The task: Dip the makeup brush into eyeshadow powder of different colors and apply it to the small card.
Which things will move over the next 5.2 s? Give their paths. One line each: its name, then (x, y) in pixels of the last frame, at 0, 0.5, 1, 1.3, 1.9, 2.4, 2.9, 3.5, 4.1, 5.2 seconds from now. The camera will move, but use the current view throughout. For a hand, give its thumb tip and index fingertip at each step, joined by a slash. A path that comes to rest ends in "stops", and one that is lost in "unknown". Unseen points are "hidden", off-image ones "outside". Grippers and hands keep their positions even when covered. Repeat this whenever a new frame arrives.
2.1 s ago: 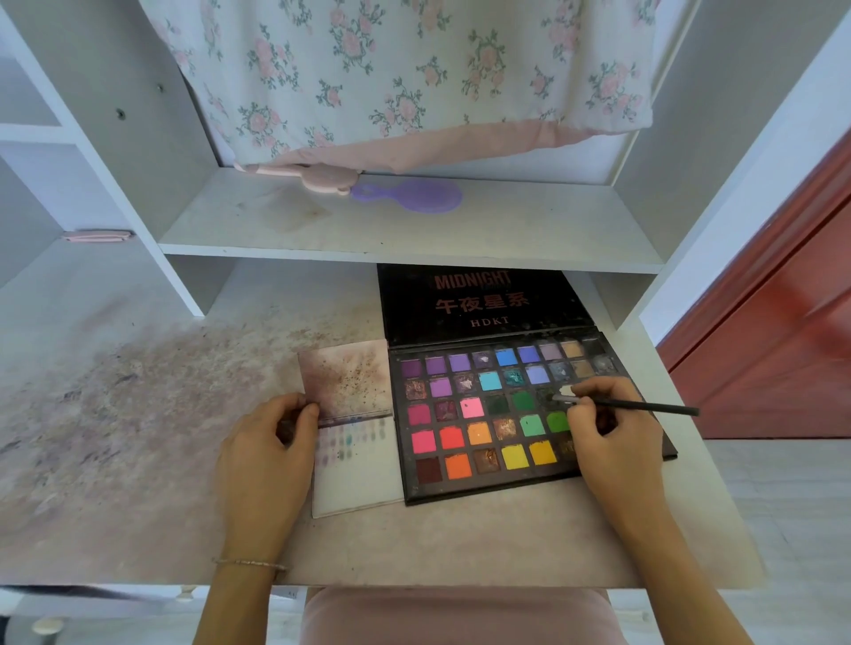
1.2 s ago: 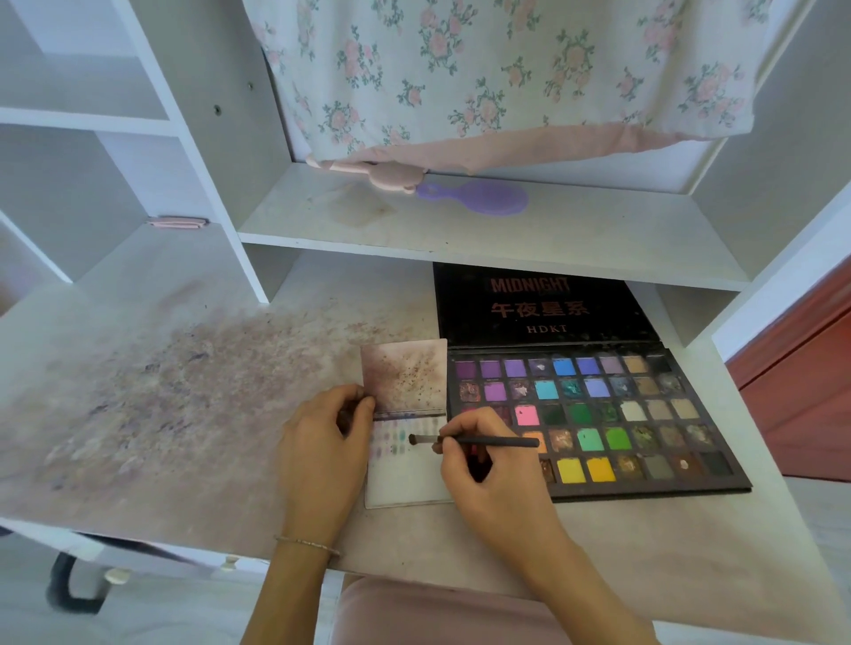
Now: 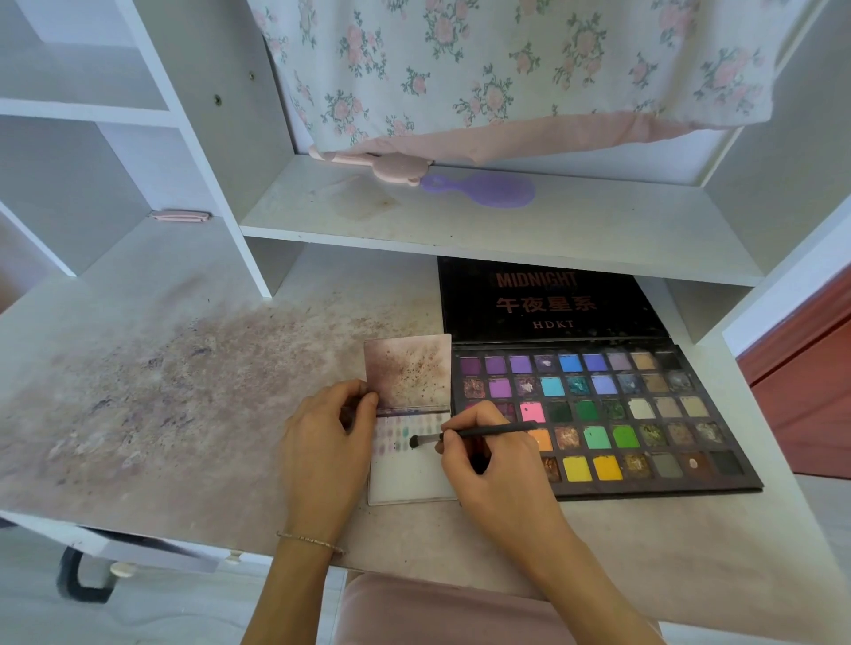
black makeup brush: (475, 432) (475, 433) (477, 437) (543, 429) (734, 442) (729, 434) (705, 439) (486, 441) (482, 440) (525, 434)
right hand: (439, 435)/(441, 440) (438, 437)/(442, 441) (440, 437)/(442, 442) (497, 414)/(481, 404) (679, 415)/(678, 408) (678, 417)/(673, 412) (643, 416)/(643, 416) (449, 441)/(446, 438) (448, 441)/(444, 439) (483, 430)/(471, 422)

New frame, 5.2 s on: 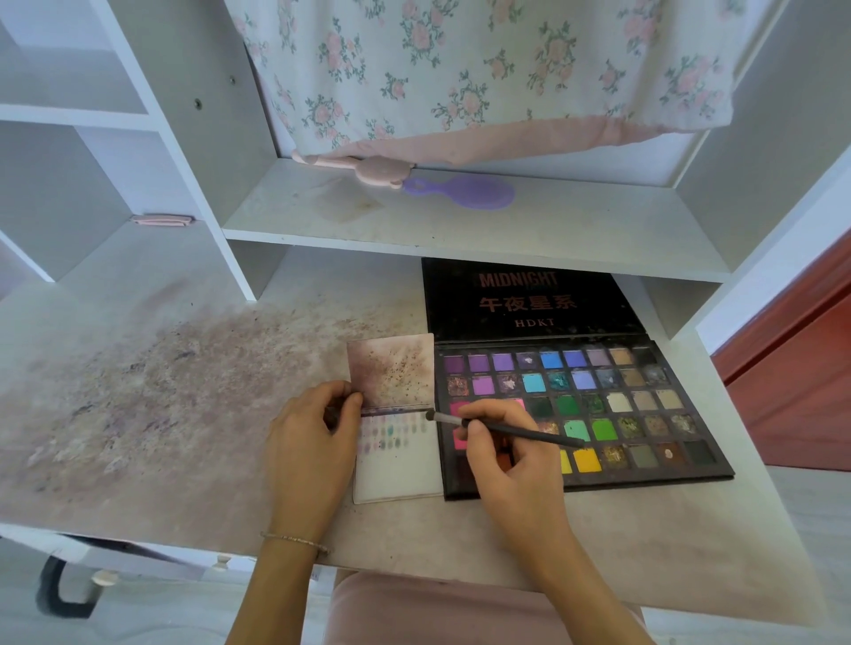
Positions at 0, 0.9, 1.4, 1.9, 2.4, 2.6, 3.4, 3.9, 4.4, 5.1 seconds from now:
black makeup brush: (505, 428) (730, 418) (730, 416) (731, 417) (618, 428) (527, 435) (471, 436) (471, 437) (471, 435) (676, 426)
right hand: (465, 425)/(453, 417) (688, 403)/(678, 396) (686, 402)/(677, 399) (687, 402)/(678, 398) (564, 412)/(556, 417) (484, 434)/(478, 434) (435, 439)/(432, 439) (435, 439)/(432, 440) (435, 437)/(434, 440) (625, 407)/(620, 402)

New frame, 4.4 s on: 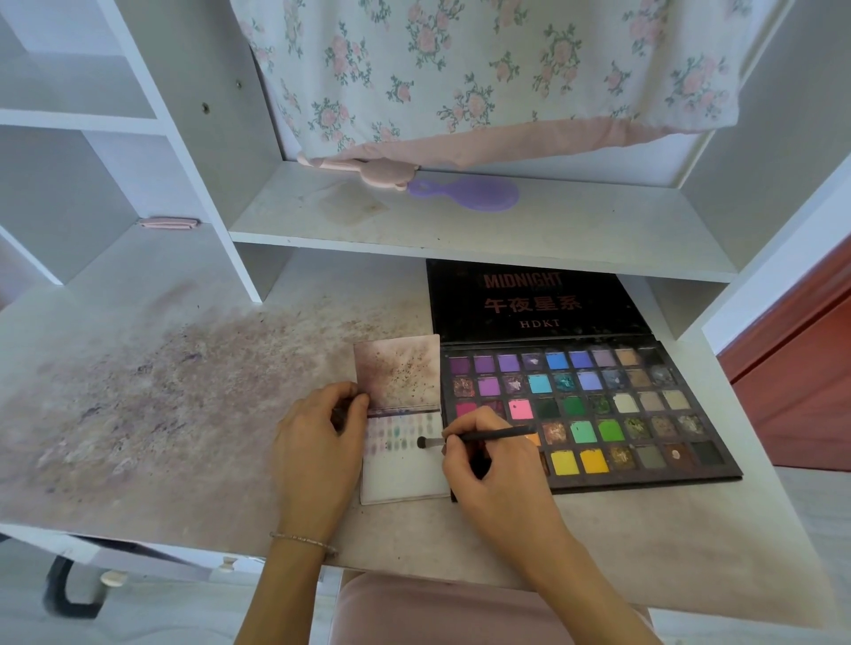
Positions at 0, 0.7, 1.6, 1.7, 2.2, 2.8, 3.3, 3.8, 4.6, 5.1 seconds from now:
black makeup brush: (477, 436) (684, 427) (752, 423) (756, 424) (693, 425) (494, 433) (488, 433) (489, 435) (568, 413) (537, 417)
right hand: (442, 438)/(441, 441) (632, 408)/(627, 402) (717, 407)/(709, 401) (717, 407)/(713, 402) (639, 410)/(635, 408) (454, 431)/(456, 437) (450, 436)/(452, 442) (450, 438)/(450, 446) (520, 405)/(508, 406) (491, 422)/(484, 429)

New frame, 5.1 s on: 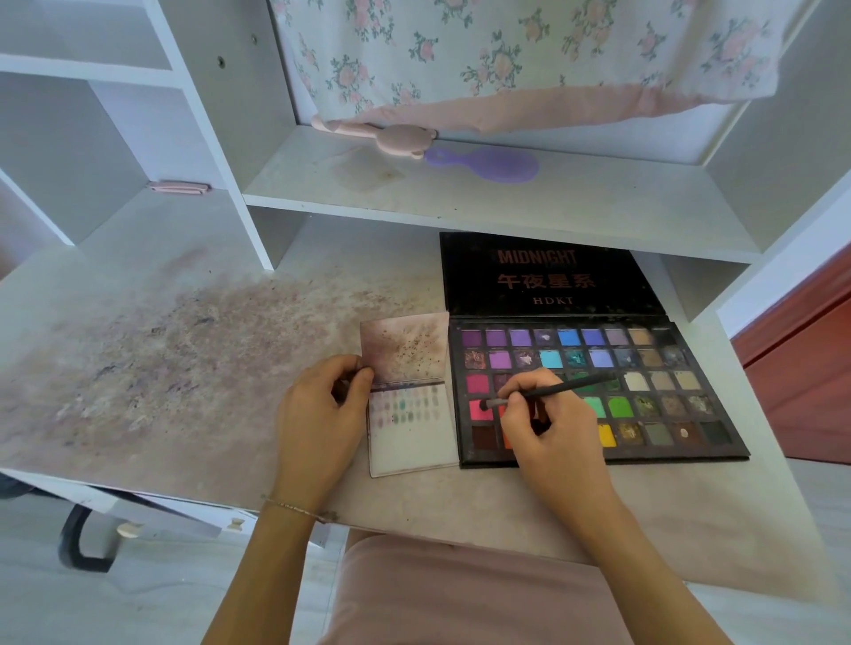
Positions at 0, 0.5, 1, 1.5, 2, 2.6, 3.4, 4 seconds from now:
black makeup brush: (549, 390) (546, 394) (443, 415) (434, 422) (434, 421) (434, 421) (570, 387) (572, 388)
right hand: (503, 393)/(496, 399) (501, 395)/(495, 406) (404, 424)/(399, 421) (400, 427)/(393, 429) (401, 426)/(391, 430) (400, 427)/(392, 428) (528, 376)/(513, 369) (535, 391)/(524, 403)

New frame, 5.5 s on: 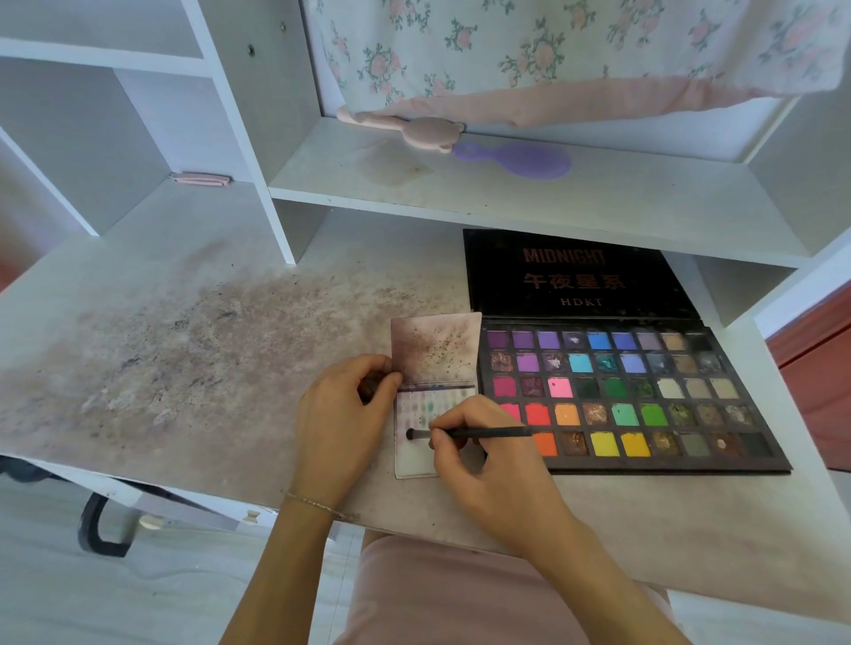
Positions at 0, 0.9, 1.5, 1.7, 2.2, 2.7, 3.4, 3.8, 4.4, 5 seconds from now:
black makeup brush: (469, 432) (467, 432) (569, 403) (641, 399) (651, 419) (654, 419) (495, 419) (484, 421) stops
right hand: (431, 432)/(427, 436) (428, 434)/(428, 437) (520, 394)/(503, 391) (588, 384)/(577, 381) (595, 405)/(591, 412) (598, 409)/(593, 419) (455, 421)/(452, 424) (448, 424)/(441, 424) stops

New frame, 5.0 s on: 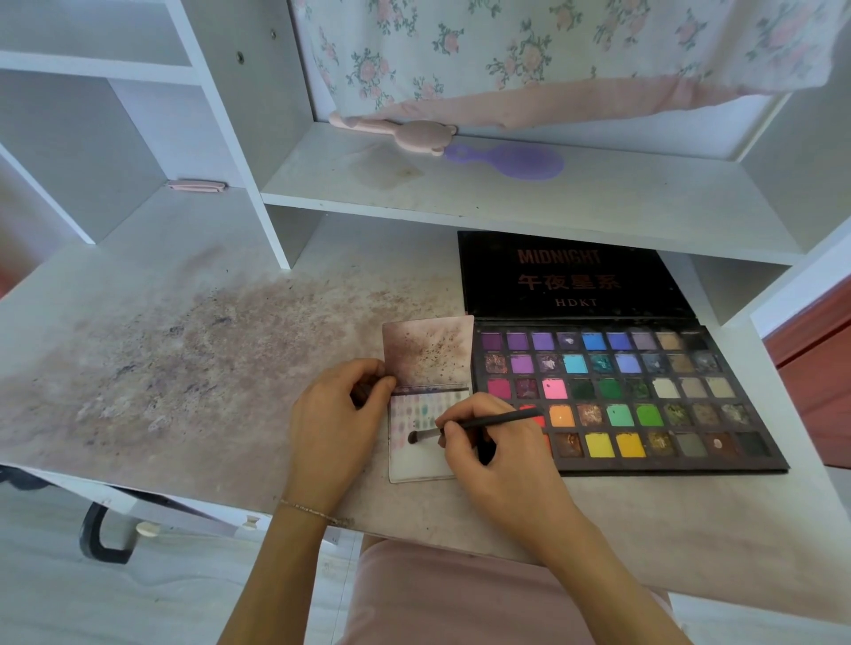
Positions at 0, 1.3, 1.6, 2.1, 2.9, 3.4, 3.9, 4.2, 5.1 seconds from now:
black makeup brush: (476, 423) (690, 432) (674, 432) (685, 430) (538, 432) (484, 429) (482, 428) (482, 428) (531, 416)
right hand: (442, 425)/(432, 427) (629, 412)/(627, 413) (620, 417)/(618, 422) (626, 415)/(625, 420) (490, 429)/(491, 431) (445, 432)/(443, 439) (444, 429)/(448, 438) (443, 430)/(449, 440) (485, 400)/(474, 384)

